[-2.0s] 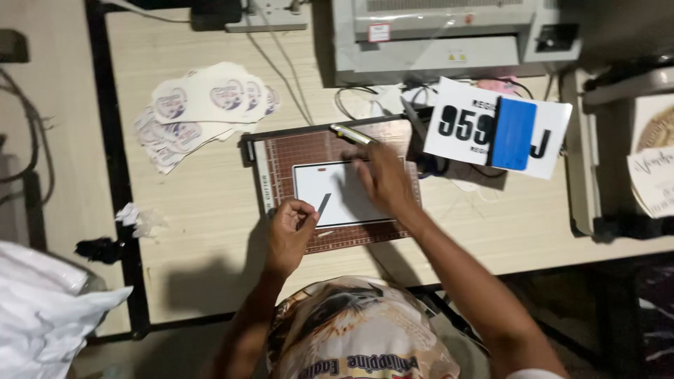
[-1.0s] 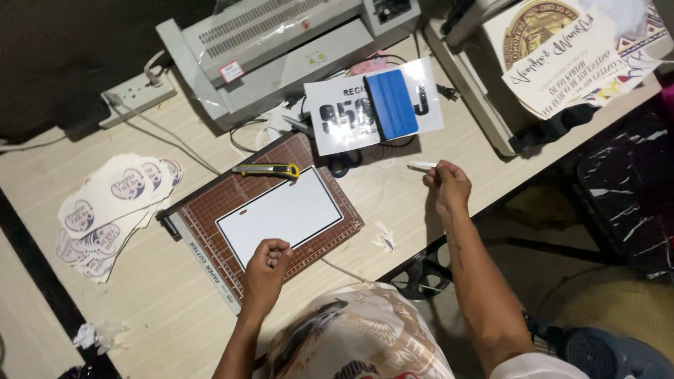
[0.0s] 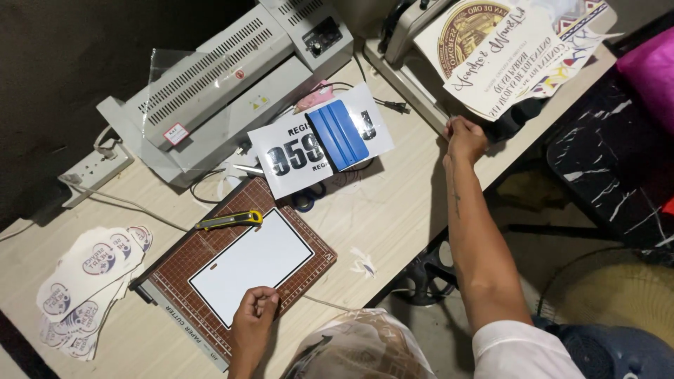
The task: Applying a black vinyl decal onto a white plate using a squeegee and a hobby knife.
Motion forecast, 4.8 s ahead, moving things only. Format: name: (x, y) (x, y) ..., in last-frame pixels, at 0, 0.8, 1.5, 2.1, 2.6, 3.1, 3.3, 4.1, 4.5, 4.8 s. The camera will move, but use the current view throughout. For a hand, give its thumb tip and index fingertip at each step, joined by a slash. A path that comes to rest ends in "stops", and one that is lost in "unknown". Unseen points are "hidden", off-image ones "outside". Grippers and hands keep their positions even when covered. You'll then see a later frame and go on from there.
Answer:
blue squeegee: (338, 135) (338, 135) (300, 148) (235, 263) (211, 281) (205, 289) (207, 294) (213, 296) (197, 310) (178, 340)
left hand: (275, 297)/(275, 295) (265, 297)/(265, 295) (245, 304)/(242, 302) (223, 303)/(189, 291) (223, 306)/(191, 291) (221, 304)/(186, 292) (222, 305)/(188, 293) (220, 310)/(185, 297) (213, 311)/(187, 299) (232, 298)/(201, 294)
right hand: (455, 117)/(457, 117) (376, 119)/(387, 101) (314, 174)/(325, 128) (275, 262)/(269, 230) (271, 265)/(265, 235) (276, 261)/(270, 232) (276, 263)/(272, 232) (302, 249)/(302, 225) (310, 241)/(309, 222) (289, 240)/(301, 216)

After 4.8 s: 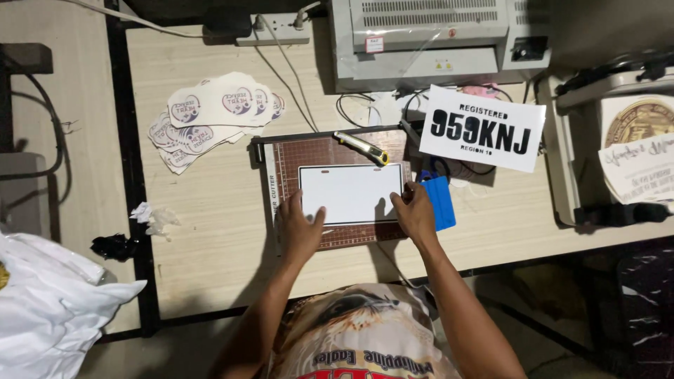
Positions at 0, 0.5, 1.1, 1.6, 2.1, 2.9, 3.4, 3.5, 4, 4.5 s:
black vinyl 959KNJ decal on clear tape: (481, 131) (481, 131) (481, 131) (481, 131) (481, 131) (480, 134) (383, 165) (367, 175) (356, 182) (356, 186)
white backing sheet: (482, 130) (482, 130) (482, 130) (482, 130) (482, 130) (482, 133) (385, 163) (368, 171) (358, 179) (358, 182)
left hand: (325, 211)/(300, 192) (309, 213)/(290, 189) (307, 206)/(291, 181) (313, 207)/(296, 193) (334, 235)/(309, 196) (329, 213)/(313, 190) (320, 205)/(332, 196) (316, 208)/(326, 207) (328, 230)/(334, 220) (330, 233)/(336, 222)
right hand: (394, 195)/(412, 182) (415, 198)/(410, 192) (407, 187)/(414, 178) (394, 182)/(405, 161) (381, 157)/(390, 137) (547, 147)/(546, 141) (449, 170)/(449, 162) (433, 175)/(441, 161) (328, 226)/(337, 209) (332, 222)/(340, 219)

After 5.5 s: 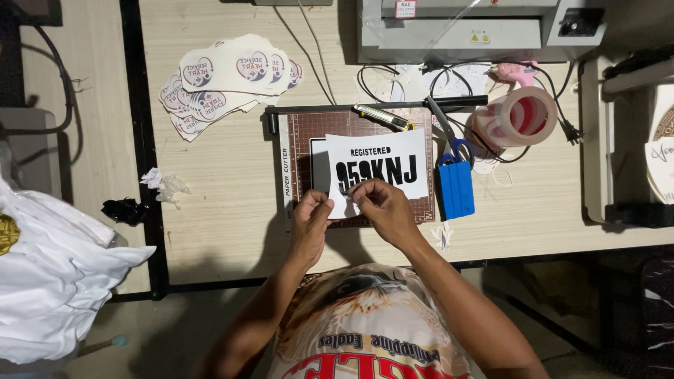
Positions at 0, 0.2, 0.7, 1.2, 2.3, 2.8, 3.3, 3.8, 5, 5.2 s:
black vinyl 959KNJ decal on clear tape: (376, 172) (377, 172) (375, 173) (367, 171) (366, 172) (362, 171) (363, 169) (368, 167) (377, 164) (380, 163)
left hand: (331, 203)/(331, 206) (331, 203)/(330, 206) (326, 199)/(326, 201) (320, 204)/(313, 186) (325, 208)/(322, 196) (336, 205)/(332, 186) (338, 204)/(335, 183) (348, 205)/(340, 179) (353, 203)/(350, 171) (353, 203)/(349, 171)
right hand: (358, 199)/(356, 200) (360, 198)/(358, 199) (366, 186)/(362, 189) (345, 185)/(344, 189) (353, 169)/(351, 178) (370, 163)/(366, 172) (382, 159)/(379, 167) (394, 158)/(390, 163) (412, 155)/(411, 162) (417, 152)/(412, 156)

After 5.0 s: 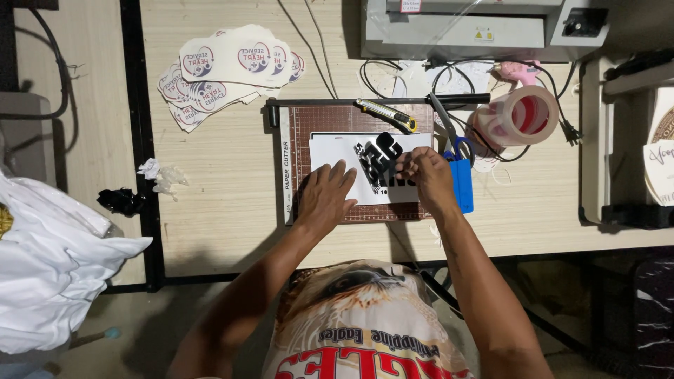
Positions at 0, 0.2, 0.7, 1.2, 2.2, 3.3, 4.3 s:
black vinyl 959KNJ decal on clear tape: (381, 163) (384, 162) (391, 159) (396, 160) (422, 152) (434, 151) (455, 143)
left hand: (355, 202)/(352, 169) (355, 202)/(352, 169) (354, 202)/(352, 168) (361, 203)/(354, 171) (363, 198)/(373, 168) (362, 195)/(379, 170) (365, 197)/(380, 169)
right hand: (416, 154)/(415, 162) (421, 151)/(416, 156) (434, 149)/(430, 157) (441, 150)/(435, 155) (481, 146)/(471, 149) (496, 143)/(485, 145) (530, 141)/(516, 140)

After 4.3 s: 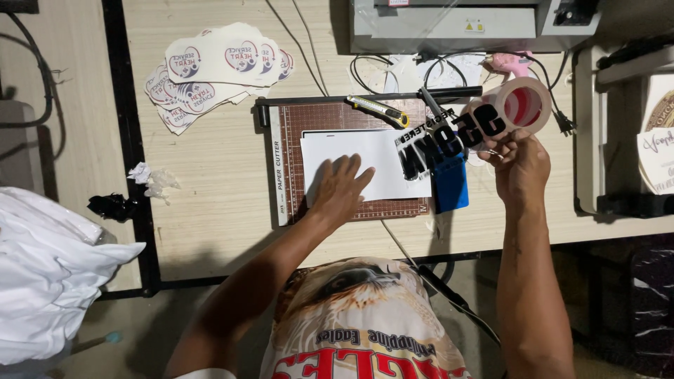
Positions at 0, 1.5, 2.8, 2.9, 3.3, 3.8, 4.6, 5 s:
black vinyl 959KNJ decal on clear tape: (447, 139) (420, 141) (372, 170) stops
white backing sheet: (365, 166) (366, 170) (353, 175) (352, 176) (351, 176) (352, 176) stops
left hand: (359, 196)/(373, 168) (376, 201)/(396, 184) (349, 178)/(347, 177) (348, 177)/(346, 175) (344, 179)/(341, 179) (344, 179)/(342, 180) (347, 179)/(345, 180) (353, 175)/(349, 178)
right hand: (521, 134)/(508, 134) (477, 120)/(470, 130) (408, 180)/(406, 175) (416, 177)/(412, 173) (403, 191)/(392, 179) (401, 192)/(392, 179) (389, 193)/(395, 176) (373, 194)/(377, 189)

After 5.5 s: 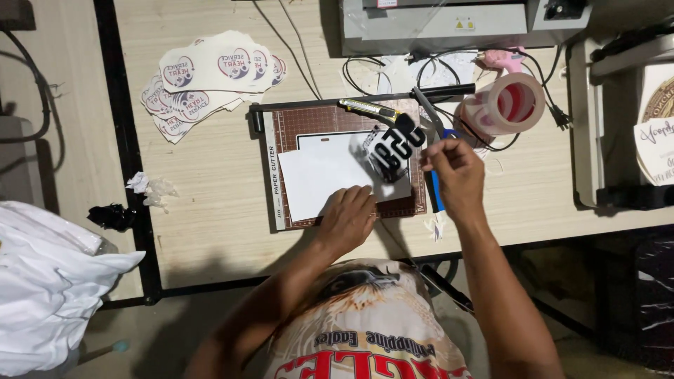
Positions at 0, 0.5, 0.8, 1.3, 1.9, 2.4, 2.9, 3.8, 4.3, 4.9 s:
black vinyl 959KNJ decal on clear tape: (391, 148) (399, 137) (402, 139) (362, 175) (357, 188) stops
white backing sheet: (343, 176) (343, 176) (342, 176) (348, 184) (344, 188) (338, 183) (341, 183) (340, 182) (340, 182) (340, 191)
left hand: (373, 215)/(371, 200) (375, 220)/(378, 191) (373, 219)/(377, 190) (345, 180)/(342, 180) (331, 184)/(325, 184) (327, 181)/(323, 182) (336, 181)/(332, 183) (332, 185)/(328, 187) stops
right hand: (431, 150)/(431, 150) (442, 129)/(440, 131) (447, 128)/(446, 130) (398, 182)/(400, 179) (356, 213)/(357, 204) (390, 197)/(390, 186) (395, 194)/(390, 181) (395, 194)/(385, 183) (396, 195)/(384, 184) (394, 198)/(385, 188)

